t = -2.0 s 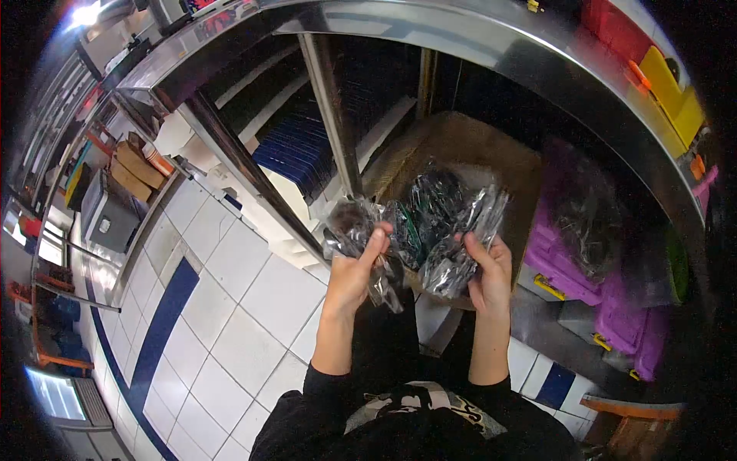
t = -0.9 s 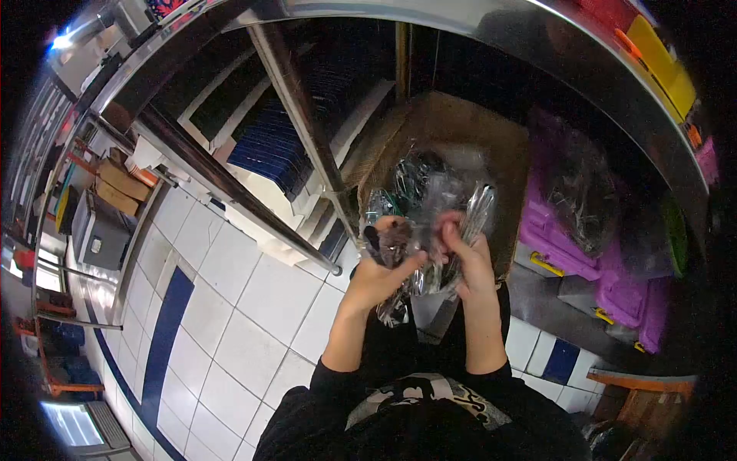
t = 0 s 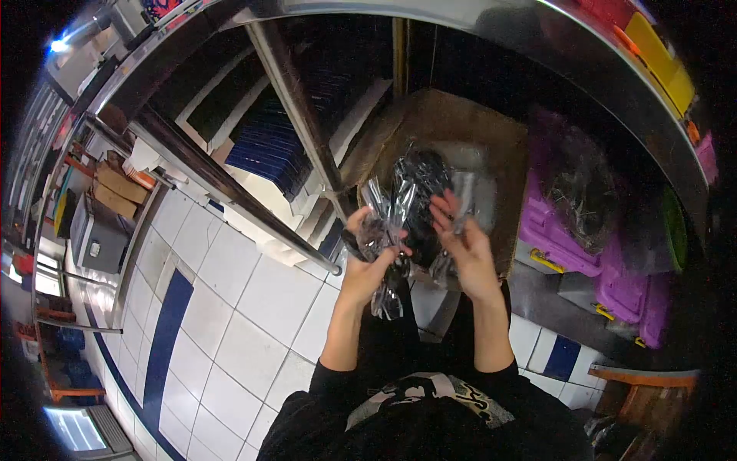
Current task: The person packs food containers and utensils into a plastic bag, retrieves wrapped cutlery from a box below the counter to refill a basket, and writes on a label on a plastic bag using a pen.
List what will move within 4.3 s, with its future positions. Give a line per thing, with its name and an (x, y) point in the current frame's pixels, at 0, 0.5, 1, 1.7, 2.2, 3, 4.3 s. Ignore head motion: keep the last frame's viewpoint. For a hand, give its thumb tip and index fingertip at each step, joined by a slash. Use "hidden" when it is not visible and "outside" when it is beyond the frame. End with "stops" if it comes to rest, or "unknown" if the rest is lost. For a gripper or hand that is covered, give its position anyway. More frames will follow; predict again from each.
bundle of wrapped black spoons: (382, 242) (340, 264) (338, 274) (371, 243) (368, 243) (381, 291) hidden
bundle of wrapped black spoons: hidden hidden hidden (408, 173) (406, 178) (446, 233) hidden
left hand: (398, 245)/(375, 208) (364, 264)/(342, 243) (360, 269)/(343, 253) (392, 242)/(387, 238) (388, 239)/(389, 239) (392, 322)/(391, 318) unknown
right hand: (443, 232)/(440, 197) (419, 187)/(417, 184) (417, 179)/(434, 162) (414, 182)/(414, 159) (415, 194)/(414, 165) (455, 222)/(452, 197) unknown

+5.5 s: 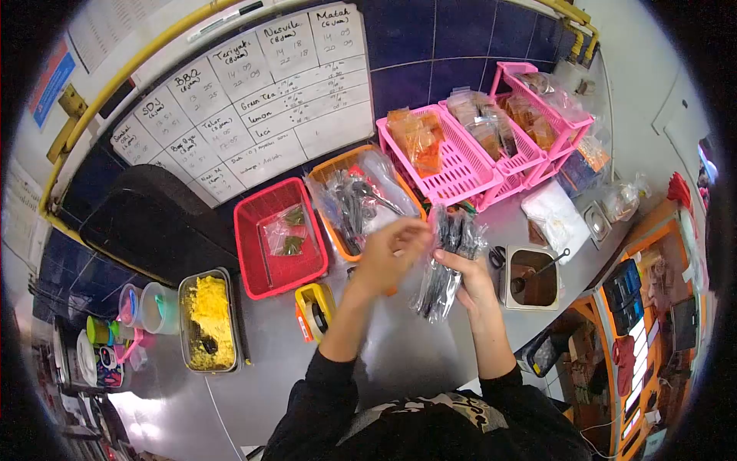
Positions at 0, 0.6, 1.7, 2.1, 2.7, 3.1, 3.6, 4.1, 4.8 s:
left hand: (423, 233)/(421, 224) (408, 239)/(402, 248) (349, 188)/(332, 180) (436, 254)/(429, 240) (385, 220)/(382, 219) (345, 194)/(327, 184) (380, 215)/(371, 208) (355, 198)/(339, 191) (369, 190)/(349, 168)
right hand: (440, 253)/(444, 229) (427, 249)/(442, 221) (452, 238)/(447, 227) (439, 240)/(446, 220) (435, 247)/(446, 218) (443, 238)/(457, 215) (451, 239)/(453, 228) (454, 242)/(451, 233) (456, 239)/(456, 229)

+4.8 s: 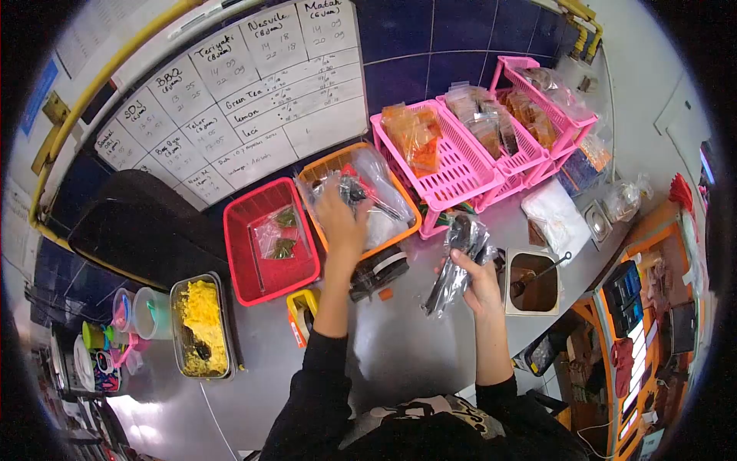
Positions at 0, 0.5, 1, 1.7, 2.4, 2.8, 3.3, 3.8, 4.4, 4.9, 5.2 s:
bundle of wrapped black spoons: (458, 260) (445, 264) (467, 259) (455, 269) (464, 266) (453, 267) (452, 269) (465, 272) (470, 273) (468, 303) (451, 323)
left hand: (362, 194)/(339, 171) (433, 254)/(429, 238) (334, 189)/(314, 184) (344, 188)/(322, 176) (355, 193)/(332, 182) (428, 271)/(420, 253) (440, 268)/(427, 244) (364, 219)/(345, 206) (403, 256)/(385, 234) (381, 206)/(350, 183) (372, 196)/(345, 177)
right hand: (455, 247)/(455, 236) (430, 260)/(441, 234) (458, 248)/(462, 243) (457, 255)/(457, 238) (453, 254)/(462, 241) (440, 247)/(449, 242) (447, 252)/(453, 232) (468, 256)/(478, 235) (458, 251)/(466, 246) (468, 287)/(467, 285) (448, 302)/(444, 306)

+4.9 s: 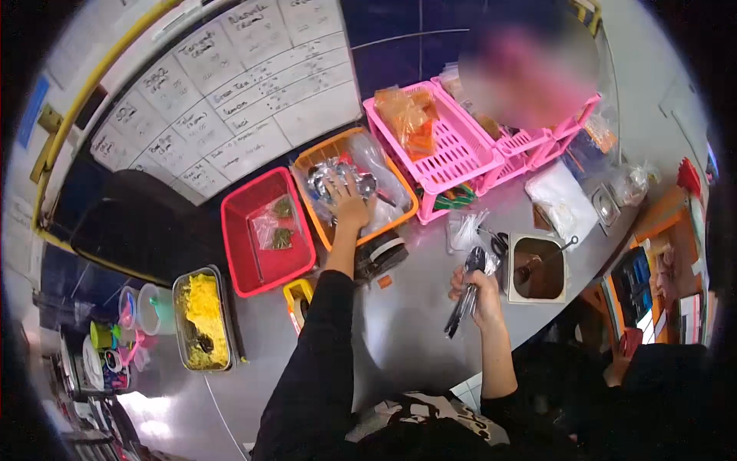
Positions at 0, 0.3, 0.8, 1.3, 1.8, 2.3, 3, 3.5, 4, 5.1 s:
bundle of wrapped black spoons: (466, 290) (449, 312) (416, 447) (358, 436) (318, 398) hidden hidden hidden hidden hidden
large clear plastic bag of cutlery: hidden hidden hidden (325, 384) (327, 378) hidden hidden hidden outside (328, 421)
left hand: (377, 191)/(344, 169) (365, 181)/(338, 163) (380, 454)/(387, 456) (297, 385)/(291, 378) (301, 379)/(300, 374) (294, 393)/(292, 389) (292, 401)/(292, 398) (288, 421)/(291, 419) outside (300, 443)/(294, 437)
right hand: (467, 273)/(466, 271) (445, 289)/(442, 294) (417, 444)/(423, 432) (355, 434)/(366, 427) (322, 402)/(320, 394) (309, 373)/(308, 363) (329, 376)/(326, 366) (340, 417)/(335, 414) outside outside/(313, 456)

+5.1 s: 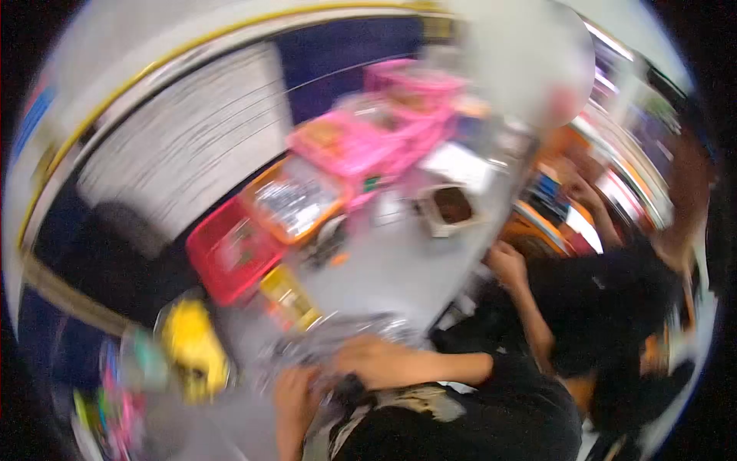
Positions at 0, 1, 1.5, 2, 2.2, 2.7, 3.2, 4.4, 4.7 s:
large clear plastic bag of cutlery: (340, 352) (359, 344) (370, 312) (378, 289) (403, 293) (456, 278) (452, 291) (412, 303) (408, 267)
left hand: (324, 381)/(317, 370) (326, 355)/(322, 352) unknown
right hand: (360, 375)/(341, 365) (523, 225)/(522, 222) unknown

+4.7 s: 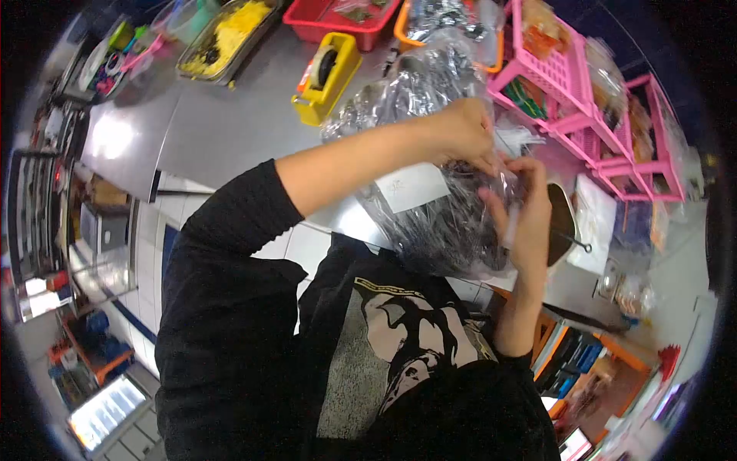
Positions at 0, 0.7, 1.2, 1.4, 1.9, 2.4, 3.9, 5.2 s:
large clear plastic bag of cutlery: (428, 179) (401, 163) (400, 151) (399, 151) (395, 150) stops
pen: (510, 225) (529, 232) (462, 192) (459, 192) (458, 180) (451, 173) (453, 169) (453, 166)
left hand: (492, 139)/(492, 127) (465, 128)/(454, 128) (442, 130)/(436, 129) (443, 127)/(437, 127) (460, 114)/(444, 116) stops
right hand: (492, 186)/(510, 168) (490, 172)/(492, 164) (422, 180)/(427, 173) (420, 180)/(426, 173) (422, 169)/(426, 163) (419, 164)/(423, 159) (418, 159)/(423, 154) (419, 157)/(425, 152)

